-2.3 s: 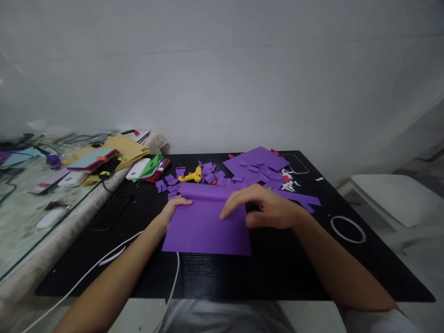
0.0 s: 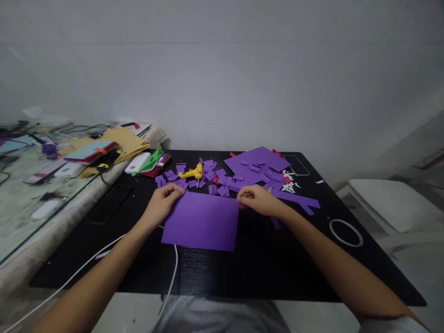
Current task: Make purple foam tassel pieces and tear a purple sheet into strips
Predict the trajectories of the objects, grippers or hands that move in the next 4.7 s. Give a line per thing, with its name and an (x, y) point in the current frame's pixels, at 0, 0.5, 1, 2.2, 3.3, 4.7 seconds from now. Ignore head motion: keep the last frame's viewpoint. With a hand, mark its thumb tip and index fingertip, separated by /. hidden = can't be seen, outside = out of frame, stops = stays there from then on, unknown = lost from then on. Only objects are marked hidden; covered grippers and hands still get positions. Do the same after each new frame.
purple paper sheet: (202, 221) (206, 231) (209, 231) (214, 231) (216, 227) (218, 244)
left hand: (188, 192)/(185, 197) (202, 223)/(206, 209) (209, 230)/(212, 212) (192, 224)/(195, 209) (190, 219)/(199, 232) (204, 206)/(200, 208)
right hand: (239, 200)/(237, 203) (215, 226)/(210, 212) (218, 224)/(214, 212) (248, 220)/(236, 210) (232, 206)/(238, 199) (227, 216)/(220, 206)

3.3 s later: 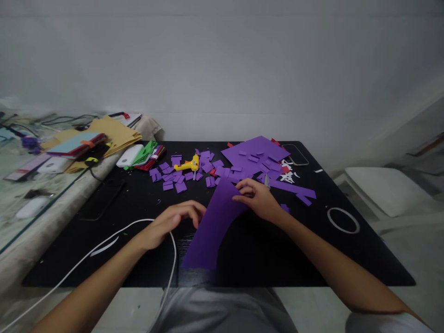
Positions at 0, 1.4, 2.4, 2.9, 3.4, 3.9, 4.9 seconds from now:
purple paper sheet: (214, 220) (217, 236) (219, 239) (219, 241) (220, 237) (216, 224) (212, 223)
left hand: (187, 214)/(197, 226) (201, 199)/(197, 201) (189, 205)/(185, 207) (188, 206)/(184, 208) (189, 202)/(183, 198) (191, 198)/(183, 208) (188, 209)/(175, 219)
right hand: (231, 198)/(236, 191) (225, 208)/(218, 199) (222, 214)/(215, 199) (222, 214)/(215, 200) (226, 210)/(219, 199) (225, 215)/(223, 201) (225, 218)/(222, 201)

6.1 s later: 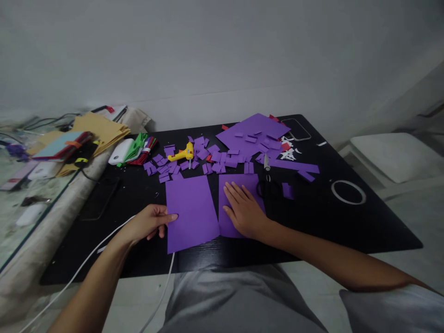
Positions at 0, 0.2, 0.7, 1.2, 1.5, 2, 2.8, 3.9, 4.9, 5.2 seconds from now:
purple paper sheet: (192, 213) (192, 213) (185, 213) (190, 182) (203, 145) (201, 155) (201, 166) (195, 185) (227, 136) (232, 129)
left hand: (181, 216)/(168, 223) (180, 217)/(167, 223) (175, 218)/(160, 226) (176, 184)/(172, 191) (187, 155)/(192, 157) (190, 138)/(195, 118) (192, 161)/(211, 126) (197, 138)/(189, 115) (139, 114)/(144, 126) (124, 128)/(137, 129)
right hand: (225, 207)/(223, 189) (224, 208)/(223, 188) (223, 210)/(222, 189) (221, 179)/(218, 163) (221, 114)/(226, 105) (223, 117)/(228, 110) (224, 123)/(224, 97) (206, 150)/(193, 144) (256, 95)/(261, 82) (265, 86)/(274, 71)

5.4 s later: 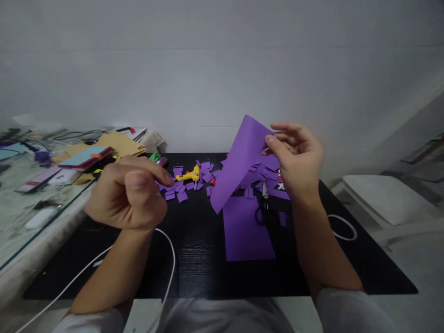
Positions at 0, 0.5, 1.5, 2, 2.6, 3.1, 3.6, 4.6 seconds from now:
purple paper sheet: (240, 161) (228, 180) (202, 200) (198, 206) (199, 204) (198, 204) (198, 204) (201, 202)
left hand: (141, 171)/(161, 186) (204, 152)/(204, 148) (220, 169)/(213, 168) (218, 171)/(211, 174) (220, 174)/(212, 175) (220, 175)/(214, 174) (220, 175)/(214, 175) (220, 171)/(213, 171)
right hand: (265, 137)/(272, 127) (247, 149)/(250, 142) (220, 171)/(221, 164) (222, 175)/(221, 167) (221, 178)/(220, 172) (221, 178)/(220, 172) (221, 179)/(220, 173) (218, 176)/(221, 175)

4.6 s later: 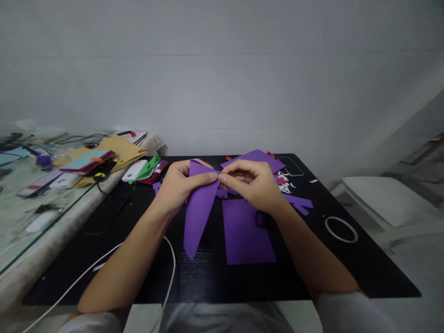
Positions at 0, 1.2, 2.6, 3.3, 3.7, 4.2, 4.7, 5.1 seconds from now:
purple paper sheet: (201, 205) (210, 195) (232, 194) (235, 200) (235, 201) (237, 204) stops
left hand: (219, 175)/(213, 175) (206, 160)/(203, 164) (217, 172)/(212, 172) (221, 176)/(215, 178) (221, 175)/(215, 178) (219, 185)/(219, 172) (221, 187)/(221, 176) (220, 188)/(222, 178)
right hand: (217, 180)/(220, 179) (228, 166)/(232, 169) (216, 180)/(216, 165) (222, 170)/(225, 162) (220, 170)/(225, 162) (221, 177)/(223, 164) (219, 180)/(222, 166) (218, 182)/(221, 168)

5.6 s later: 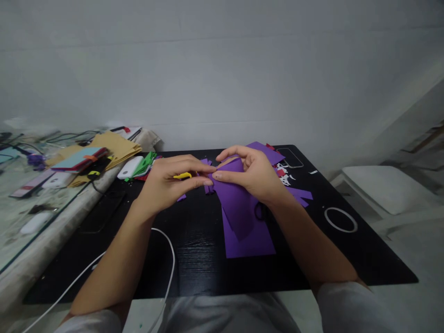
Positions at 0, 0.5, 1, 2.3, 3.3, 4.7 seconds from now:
purple paper sheet: (235, 198) (236, 198) (235, 195) (226, 189) (206, 208) (201, 220)
left hand: (214, 183)/(218, 172) (215, 183)/(217, 173) (213, 178)/(214, 168) (200, 165)/(196, 172) (190, 178)/(186, 185) (192, 227)/(200, 211)
right hand: (212, 177)/(217, 161) (213, 178)/(216, 162) (214, 174)/(218, 159) (220, 160)/(226, 164) (203, 200)/(210, 202) (212, 229)/(203, 222)

